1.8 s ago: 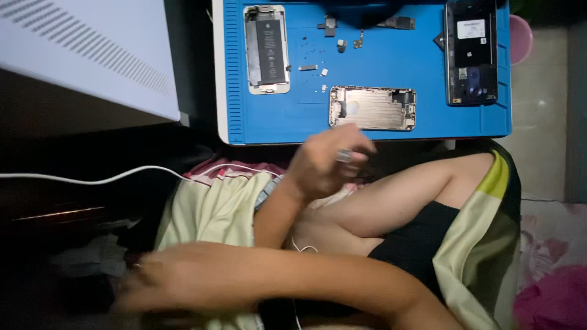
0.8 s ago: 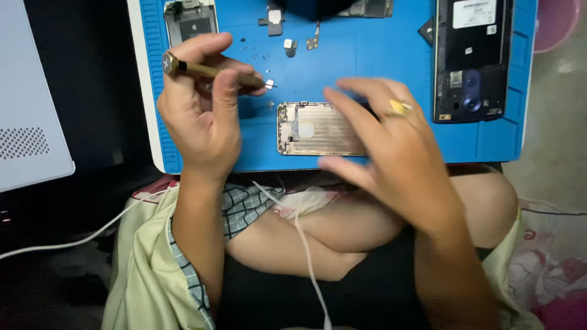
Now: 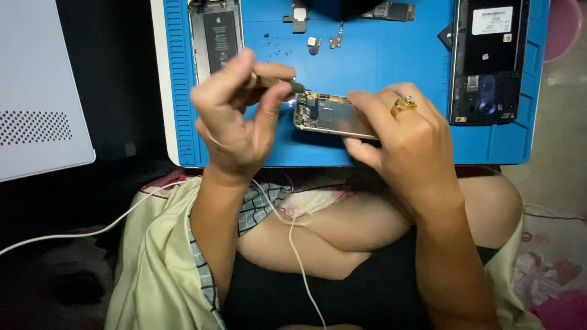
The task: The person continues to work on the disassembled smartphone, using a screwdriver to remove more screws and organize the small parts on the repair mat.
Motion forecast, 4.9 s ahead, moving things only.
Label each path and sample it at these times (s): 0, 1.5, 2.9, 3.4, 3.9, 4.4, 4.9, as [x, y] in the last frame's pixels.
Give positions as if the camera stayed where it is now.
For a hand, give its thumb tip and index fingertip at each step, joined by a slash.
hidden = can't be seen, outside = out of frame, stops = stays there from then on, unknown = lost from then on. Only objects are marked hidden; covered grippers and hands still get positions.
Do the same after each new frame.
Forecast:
gold precision screwdriver: [270, 83] [310, 94] hidden hidden hidden hidden hidden
left hand: [283, 94]/[243, 61] [309, 105]/[301, 93] [303, 122]/[317, 116] [303, 117]/[314, 112] [301, 114]/[307, 111] [304, 113]/[310, 110] [304, 113]/[312, 112]
right hand: [352, 136]/[353, 102] [349, 129]/[351, 111] [350, 119]/[351, 113] stops

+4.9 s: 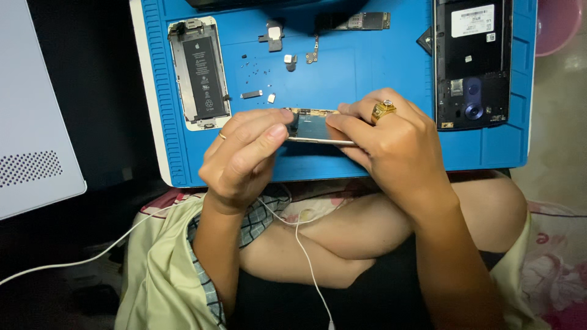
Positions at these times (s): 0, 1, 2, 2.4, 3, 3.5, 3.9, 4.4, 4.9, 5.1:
gold precision screwdriver: hidden hidden hidden hidden [210, 98] [217, 92] [216, 119] [282, 125] [284, 124] [287, 126]
left hand: [278, 134]/[280, 135] [285, 152]/[301, 141] [291, 143]/[299, 129] [287, 125]/[281, 121] [213, 101]/[195, 85] [224, 95]/[204, 78] [227, 124]/[192, 104] [293, 135]/[268, 132] [295, 135]/[269, 132] [299, 136]/[277, 137]

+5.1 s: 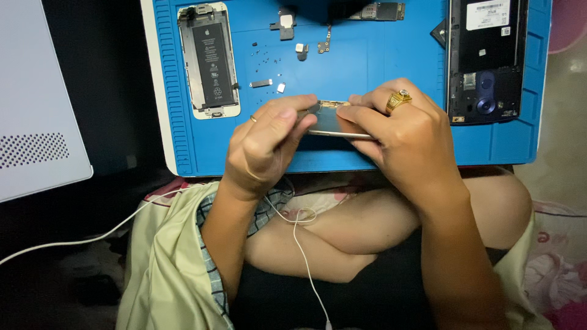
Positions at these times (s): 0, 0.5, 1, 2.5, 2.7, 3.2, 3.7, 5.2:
gold precision screwdriver: [301, 113] hidden hidden [233, 87] [224, 84] [237, 74] [212, 76] [180, 75]
gold phone back housing: [333, 120] [333, 120] [336, 124] [336, 124] [339, 127] [335, 126] [346, 118] [346, 118]
black flex cable: hidden hidden hidden [306, 120] [307, 124] [309, 121] [308, 123] [241, 142]
left hand: [311, 124]/[291, 123] [323, 136]/[320, 129] [328, 142]/[328, 143] [230, 90]/[201, 68] [219, 86]/[207, 70] [233, 76]/[216, 61] [189, 76]/[181, 64] [110, 88]/[114, 67]
right hand: [342, 121]/[342, 116] [343, 127]/[341, 115] [342, 127]/[339, 115] [335, 155]/[346, 114] [338, 159]/[341, 110] [325, 163]/[330, 104] [303, 153]/[315, 120] [237, 162]/[247, 150]

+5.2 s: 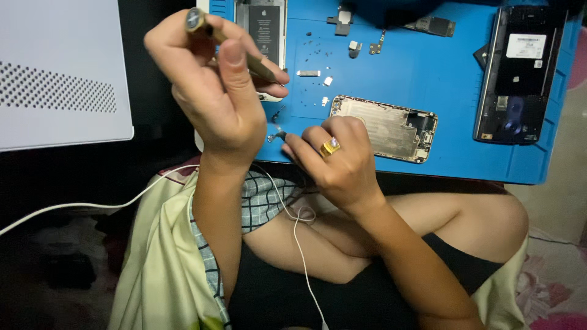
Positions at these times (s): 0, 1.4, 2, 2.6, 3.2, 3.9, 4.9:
gold precision screwdriver: [240, 53] [219, 79] [236, 76] stops
black flex cable: [277, 131] [289, 124] stops
pink plastic cup: [580, 62] [580, 62] [580, 62] [580, 62] [584, 65] outside hidden
left hand: [228, 49]/[217, 29] [251, 163]/[254, 145] outside [363, 242]/[342, 243] [400, 223]/[402, 223] [387, 203]/[381, 203] [377, 204]/[369, 194]
right hand: [282, 149]/[292, 139] outside/[580, 315] [508, 239]/[512, 238] outside [521, 82]/outside outside outside

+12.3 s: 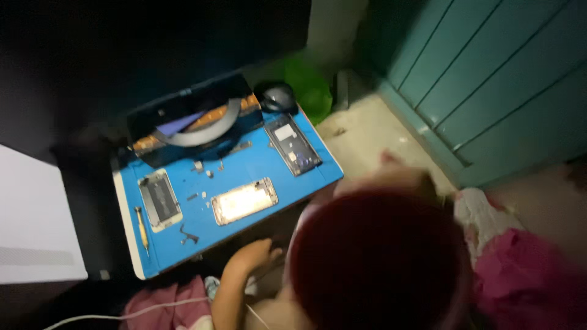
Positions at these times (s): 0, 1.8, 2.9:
pink plastic cup: [378, 261] [323, 128] [323, 128]
left hand: [282, 256]/[271, 258] [280, 263]/[282, 263] [141, 230]/[127, 225]
right hand: [466, 127]/[549, 86] [354, 188]/[365, 169] [225, 216]/[218, 211]

